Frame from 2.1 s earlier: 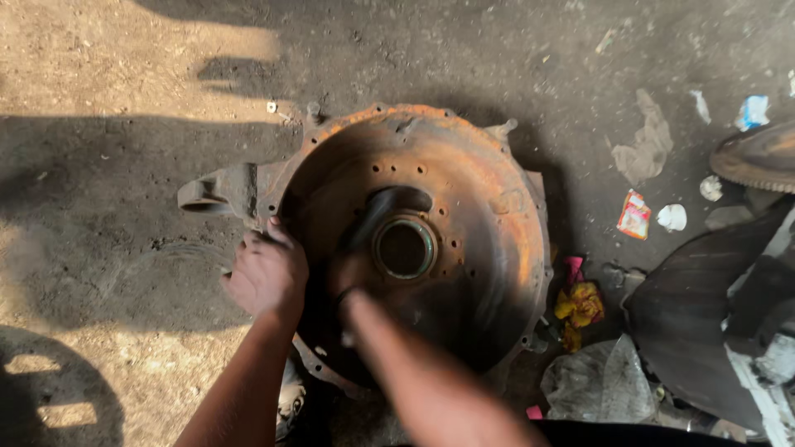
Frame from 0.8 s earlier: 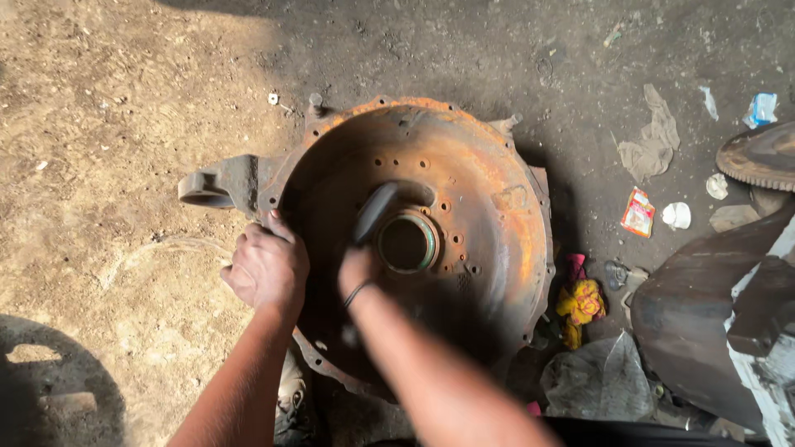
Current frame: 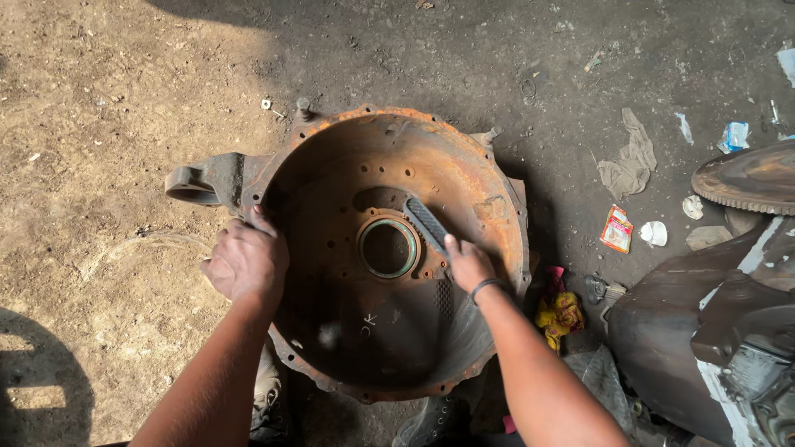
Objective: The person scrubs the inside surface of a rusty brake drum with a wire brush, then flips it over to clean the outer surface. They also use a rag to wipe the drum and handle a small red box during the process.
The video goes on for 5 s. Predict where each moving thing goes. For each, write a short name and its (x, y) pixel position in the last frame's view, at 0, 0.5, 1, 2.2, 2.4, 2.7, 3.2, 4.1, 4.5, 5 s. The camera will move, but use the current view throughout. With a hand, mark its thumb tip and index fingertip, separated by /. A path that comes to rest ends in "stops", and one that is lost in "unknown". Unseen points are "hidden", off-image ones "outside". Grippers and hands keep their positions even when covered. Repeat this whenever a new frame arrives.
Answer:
dark-handled wire brush: (434, 231) (438, 236) (414, 206) (388, 201) (430, 208) (396, 205) (422, 212) (343, 229) (359, 224) (363, 254)
right hand: (450, 239)/(453, 247) (444, 236)/(453, 251) (433, 207)/(444, 222) (400, 202)/(424, 213) (428, 208)/(449, 225) (410, 206)/(434, 221) (428, 209)/(452, 226) (339, 227)/(367, 230) (366, 228)/(388, 236) (366, 258)/(391, 269)

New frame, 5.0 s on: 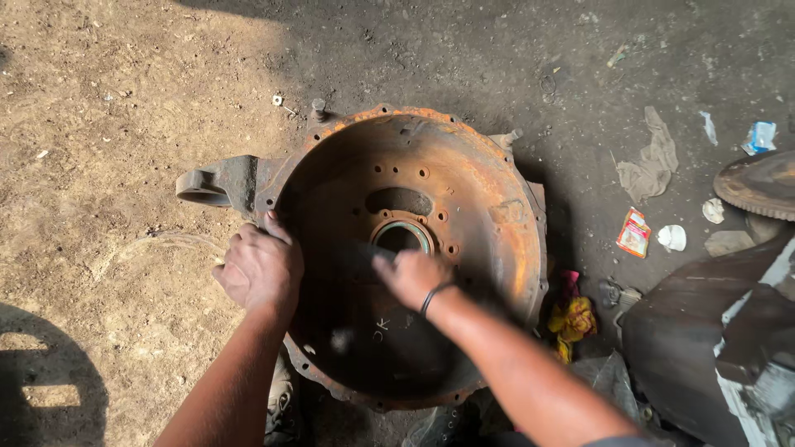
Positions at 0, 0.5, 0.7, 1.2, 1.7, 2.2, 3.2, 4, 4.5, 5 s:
dark-handled wire brush: (374, 258) (409, 277) (400, 275) (413, 283) (414, 284) (415, 242) (477, 247) (460, 208) (448, 218) (441, 220)
right hand: (377, 263)/(402, 273) (421, 284)/(442, 292) (409, 278)/(432, 291) (419, 284)/(443, 294) (423, 287)/(444, 293) (434, 254)/(442, 274) (471, 260)/(485, 265) (438, 161)/(460, 156) (430, 168)/(448, 173) (432, 174)/(451, 179)

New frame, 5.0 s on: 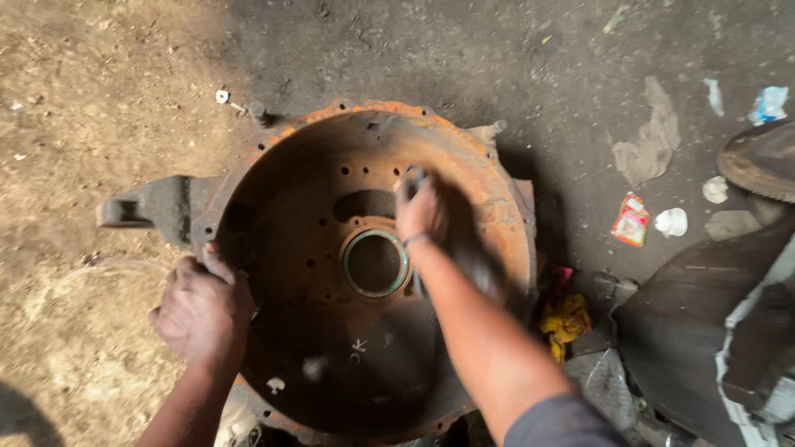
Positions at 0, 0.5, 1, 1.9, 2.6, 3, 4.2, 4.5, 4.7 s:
dark-handled wire brush: (415, 226) (434, 224) (415, 237) (423, 240) (427, 206) (406, 197) (421, 249) (410, 200) (419, 237)
left hand: (208, 248)/(203, 274) (216, 252)/(211, 277) (217, 253)/(213, 280) (217, 253)/(212, 284) (216, 249)/(211, 272) (179, 258)/(209, 266) (218, 249)/(216, 277) stops
right hand: (402, 177)/(424, 180) (400, 178)/(418, 182) (398, 179)/(416, 178) (414, 190)/(428, 192) (414, 221)/(438, 201) (400, 213)/(420, 188) (415, 257)/(434, 232) (401, 219)/(422, 199) (410, 250)/(434, 229)

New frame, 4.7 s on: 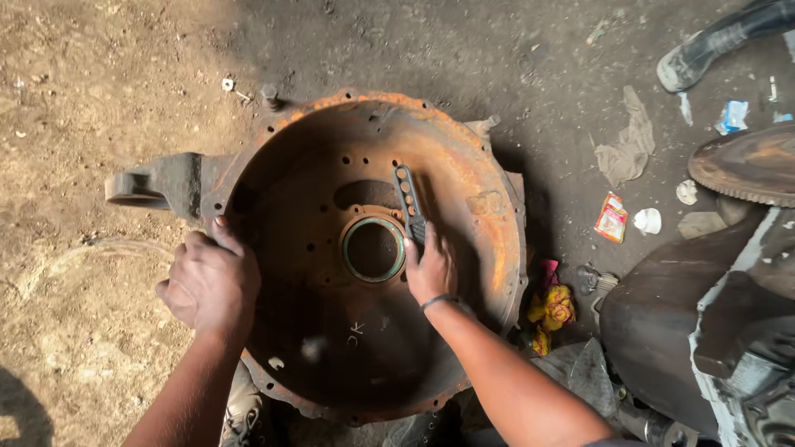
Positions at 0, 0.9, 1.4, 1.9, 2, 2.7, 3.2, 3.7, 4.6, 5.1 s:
dark-handled wire brush: (415, 223) (420, 236) (419, 220) (424, 215) (422, 188) (418, 221) (413, 223) (413, 212) (420, 212) (428, 198)
right hand: (406, 235)/(430, 216) (410, 244)/(429, 225) (411, 234)/(431, 220) (414, 224)/(437, 211) (415, 209)/(436, 196) (408, 231)/(432, 218) (405, 232)/(427, 217) (409, 225)/(427, 209) (410, 222)/(425, 216) (415, 213)/(434, 209)

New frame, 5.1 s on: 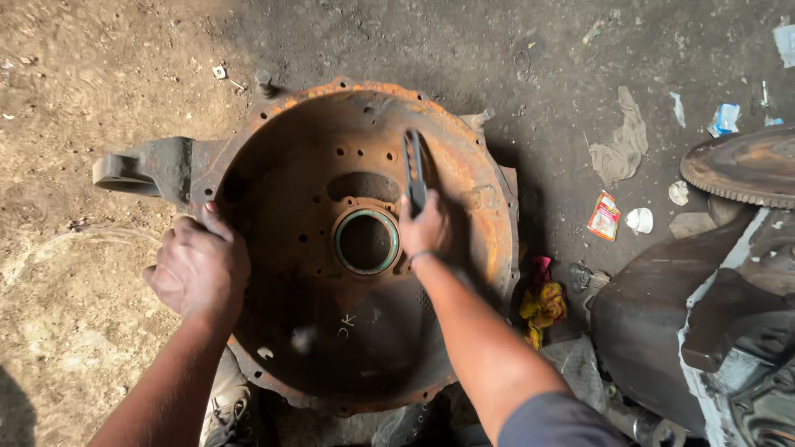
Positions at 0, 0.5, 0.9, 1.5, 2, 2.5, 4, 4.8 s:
dark-handled wire brush: (417, 189) (429, 209) (425, 187) (433, 213) (434, 204) (445, 210) (411, 178) (294, 324)
right hand: (405, 203)/(423, 200) (417, 221)/(433, 218) (412, 204)/(430, 202) (417, 222)/(436, 223) (428, 215)/(444, 216) (427, 220)/(450, 222) (391, 191)/(410, 194) (271, 347)/(289, 342)

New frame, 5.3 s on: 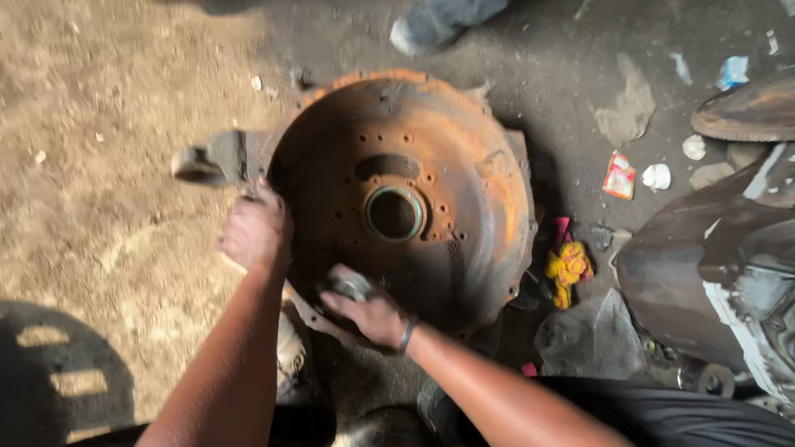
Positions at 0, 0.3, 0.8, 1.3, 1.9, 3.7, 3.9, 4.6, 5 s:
rusty metal drum housing: (395, 214) (395, 214) (395, 214) (395, 214) (395, 214) (387, 188) (408, 177) (449, 89) (478, 86)
dark-handled wire brush: (348, 287) (362, 290) (317, 269) (330, 292) (454, 242) hidden hidden hidden hidden
left hand: (260, 172)/(256, 201) (259, 174)/(256, 203) (259, 172)/(246, 195) (254, 167)/(245, 194) (251, 167)/(244, 194) (414, 306)/(398, 298) (446, 274)/(424, 258) outside outside
right hand: (325, 288)/(319, 281) (336, 309)/(335, 291) (307, 289)/(311, 264) (325, 311)/(322, 289) (451, 251)/(454, 243) (473, 223)/(451, 228) (557, 199)/(501, 184) outside (521, 136)/(608, 32)

